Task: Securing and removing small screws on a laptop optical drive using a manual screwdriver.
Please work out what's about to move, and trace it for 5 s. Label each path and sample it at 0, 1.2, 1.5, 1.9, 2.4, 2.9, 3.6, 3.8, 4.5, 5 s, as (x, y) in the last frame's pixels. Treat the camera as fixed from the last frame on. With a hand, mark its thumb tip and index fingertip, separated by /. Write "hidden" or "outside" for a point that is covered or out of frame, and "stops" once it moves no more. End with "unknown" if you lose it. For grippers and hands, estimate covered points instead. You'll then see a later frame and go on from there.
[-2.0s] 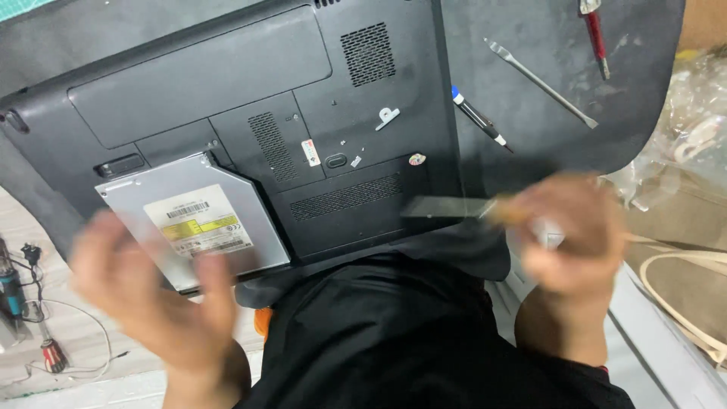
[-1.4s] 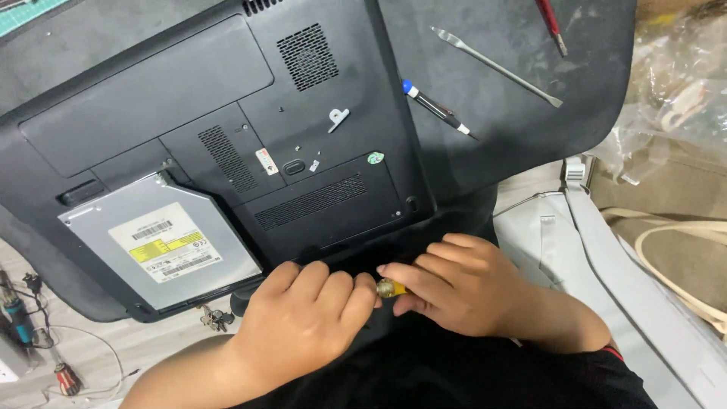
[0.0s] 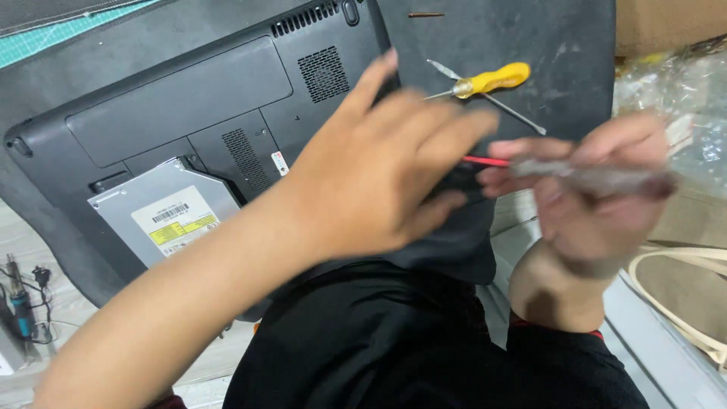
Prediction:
yellow-handled screwdriver: (475, 84) (475, 84) (475, 84) (475, 84) (475, 84) (475, 84) (534, 40) (521, 54) (498, 76) (498, 76)
red and clear tester screwdriver: (562, 170) (488, 283) (441, 302) (428, 298) (415, 337) (392, 322) (409, 290) (415, 286) (418, 282) (436, 302)
black precision screwdriver with blue cap: (429, 123) (429, 123) (429, 123) (429, 123) (429, 123) (429, 123) (429, 123) (429, 123) (499, 88) (592, 137)
left hand: (448, 193)/(481, 118) (320, 316)/(336, 274) (351, 314)/(350, 296) (352, 305)/(340, 298) (342, 335)/(338, 323) (373, 327)/(371, 311) (387, 295)/(388, 295) (391, 292)/(390, 292) (393, 290)/(393, 290) (401, 311)/(415, 294)
right hand: (618, 171)/(588, 157) (587, 303)/(553, 294) (535, 313)/(507, 303) (494, 323)/(484, 301) (486, 374)/(470, 354) (423, 364)/(399, 328) (537, 53)/(552, 34) (518, 72)/(540, 42) (501, 95)/(504, 92) (555, 138)/(594, 124)

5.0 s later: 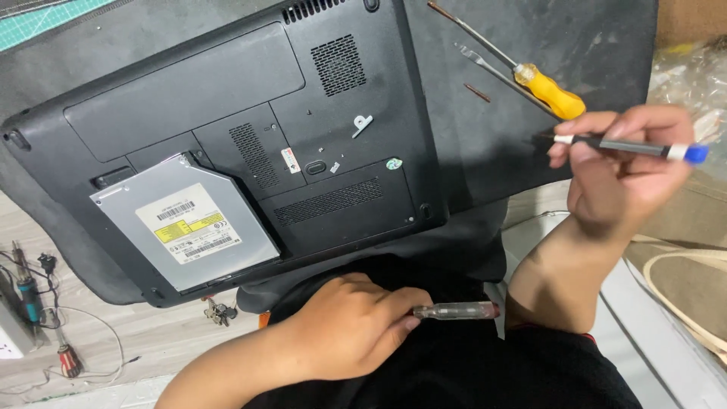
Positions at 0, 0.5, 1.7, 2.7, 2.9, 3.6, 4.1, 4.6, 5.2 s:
silver laptop optical drive: (185, 223) (185, 223) (185, 223) (195, 264) (253, 281) (246, 303) (236, 252) (239, 244) (230, 264)
red and clear tester screwdriver: (449, 310) (512, 178) (480, 129) stops
black precision screwdriver with blue cap: (625, 145) (632, 195) (542, 271) (362, 235) (375, 232) (385, 257) (331, 151) (329, 155) (473, 106)
left hand: (412, 318)/(426, 300) (471, 162)/(461, 173) (349, 272)/(352, 267) (234, 326)/(96, 259) (265, 344)/(139, 305) (198, 294)/(204, 274) (193, 241)/(199, 197) (202, 238)/(202, 191) (184, 264)/(202, 210)
right hand: (579, 141)/(624, 128) (707, 197)/(641, 193) (545, 314)/(527, 279) (368, 243)/(365, 251) (347, 265)/(379, 262) (355, 246)/(383, 261) (342, 136)/(345, 152) (354, 128)/(341, 149) (431, 131)/(471, 135)

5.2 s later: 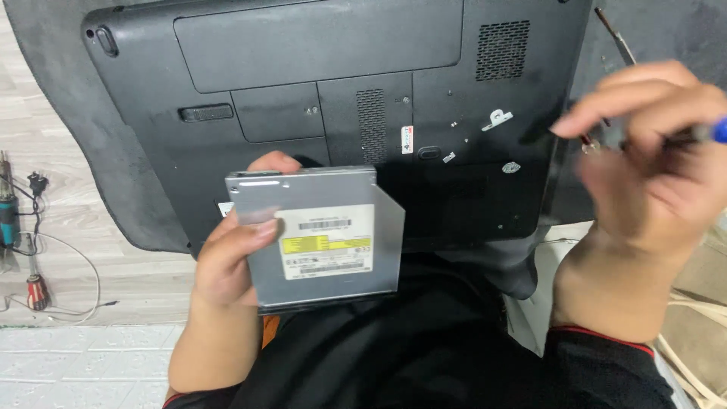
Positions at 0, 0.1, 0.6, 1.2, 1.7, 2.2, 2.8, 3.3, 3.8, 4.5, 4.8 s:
silver laptop optical drive: (320, 239) (335, 244) (428, 300) (425, 295) (418, 284) (410, 282) (383, 338) (403, 347) (399, 346) (408, 344) (407, 335)
black precision screwdriver with blue cap: (693, 134) (663, 164) (515, 312) (483, 331) (472, 343) (470, 341) (482, 317) (480, 315) (480, 338) (474, 357) (475, 340)
left hand: (274, 229)/(293, 172) (302, 238)/(311, 179) (417, 284)/(437, 246) (420, 300)/(443, 259) (409, 293)/(429, 250) (404, 302)/(428, 256) (400, 357)/(440, 286) (411, 372)/(438, 294) (406, 372)/(436, 307) (410, 375)/(443, 306) (407, 369)/(438, 302)
right hand: (604, 148)/(636, 160) (700, 210)/(658, 195) (525, 334)/(580, 337) (491, 355)/(505, 359) (483, 387)/(429, 335) (489, 358)/(441, 340) (468, 328)/(505, 327) (477, 322)/(479, 303) (486, 359)/(465, 335) outside/(489, 358) (500, 380)/(478, 356)

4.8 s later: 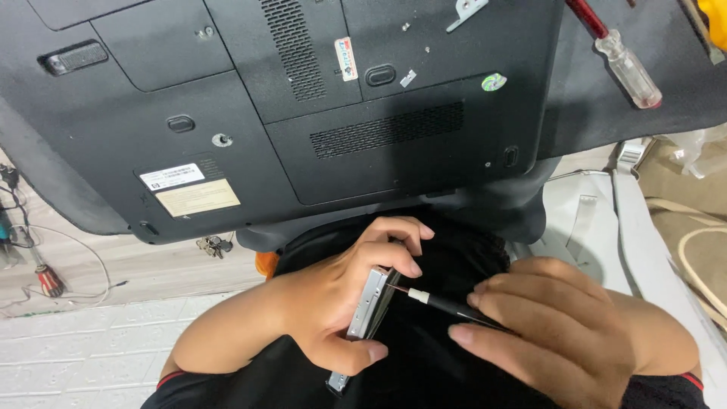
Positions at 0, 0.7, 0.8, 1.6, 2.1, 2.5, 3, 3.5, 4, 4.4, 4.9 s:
silver laptop optical drive: (365, 322) (362, 316) (362, 316) (369, 314) (372, 317) (371, 311) (376, 313) (372, 313) (377, 314) (371, 305) (372, 307)
black precision screwdriver with blue cap: (460, 310) (450, 322) (456, 315) (463, 302) (458, 312) (461, 293) (475, 307) (461, 292) (464, 304) (498, 327) (477, 316)
left hand: (383, 348)/(414, 270) (375, 337)/(412, 262) (375, 338)/(414, 264) (383, 336)/(419, 262) (387, 339)/(424, 267) (385, 332)/(417, 257) (390, 330)/(424, 255) (384, 332)/(418, 254) (389, 336)/(425, 260) (382, 329)/(424, 265) (382, 332)/(428, 268)
right hand: (488, 356)/(465, 327) (454, 333)/(496, 364) (464, 346)/(503, 355) (493, 337)/(467, 318) (489, 363)/(459, 327) (480, 333)/(469, 307) (473, 350)/(489, 332) (475, 324)/(467, 316) (475, 353)/(490, 339) (484, 336)/(531, 355) (466, 324)/(517, 341)

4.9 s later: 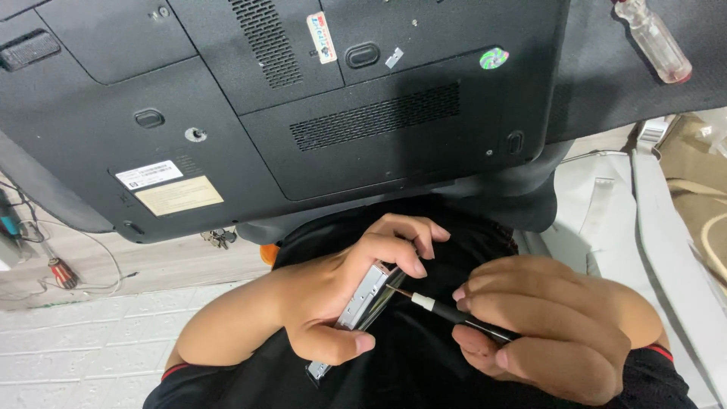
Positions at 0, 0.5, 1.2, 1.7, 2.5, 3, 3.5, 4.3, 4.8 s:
silver laptop optical drive: (358, 314) (358, 315) (359, 317) (367, 316) (377, 324) (369, 318) (368, 317) (337, 307) (196, 338)
black precision screwdriver with blue cap: (471, 322) (463, 324) (453, 314) (498, 307) (531, 297) (485, 349) (449, 345) (376, 288) (340, 276)
left hand: (369, 339)/(418, 271) (370, 339)/(415, 269) (373, 342)/(418, 272) (374, 340)/(445, 282) (385, 347)/(456, 286) (376, 347)/(450, 277) (375, 341)/(447, 265) (358, 313)/(417, 213) (214, 256)/(362, 237)
right hand: (461, 328)/(514, 350) (449, 327)/(502, 354) (471, 332)/(533, 365) (486, 310)/(514, 305) (511, 314)/(575, 296) (459, 319)/(431, 297) (448, 312)/(415, 289) (424, 227)/(398, 241) (325, 260)/(361, 214)

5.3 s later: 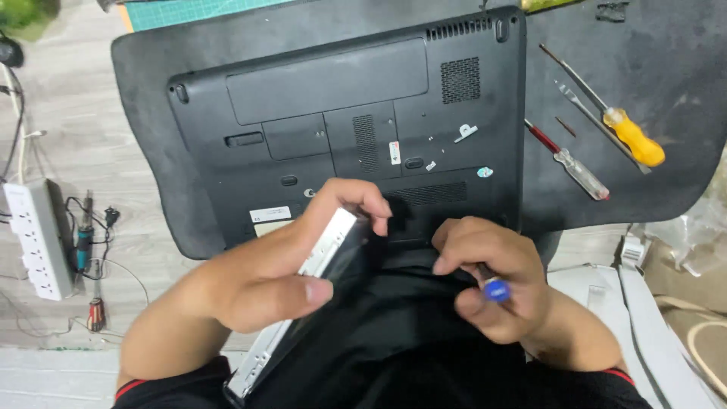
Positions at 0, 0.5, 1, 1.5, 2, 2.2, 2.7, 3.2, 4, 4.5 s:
silver laptop optical drive: (301, 301) (389, 309) (396, 302) (386, 273) (387, 262) (397, 263) (424, 270) (430, 288) (437, 290) (479, 272)
black precision screwdriver with blue cap: (488, 281) (404, 330) (409, 356) (499, 334) (491, 267) (487, 277) (513, 291) (521, 308) (520, 311) hidden
left hand: (329, 285)/(379, 214) (395, 325)/(385, 243) (371, 371)/(423, 235) (343, 258)/(390, 211) (350, 255)/(376, 221) (363, 259)/(390, 225) (385, 276)/(411, 241) (352, 288)/(396, 265) (370, 291)/(394, 260) (278, 255)/(339, 178)
right hand: (457, 297)/(438, 265) (388, 380)/(398, 308) (380, 375)/(370, 386) (438, 344)/(469, 302) (455, 305)/(449, 243) (427, 287)/(422, 269) (446, 282)/(462, 281) (473, 309)/(453, 266) (477, 307)/(454, 265) (518, 289)/(526, 290)

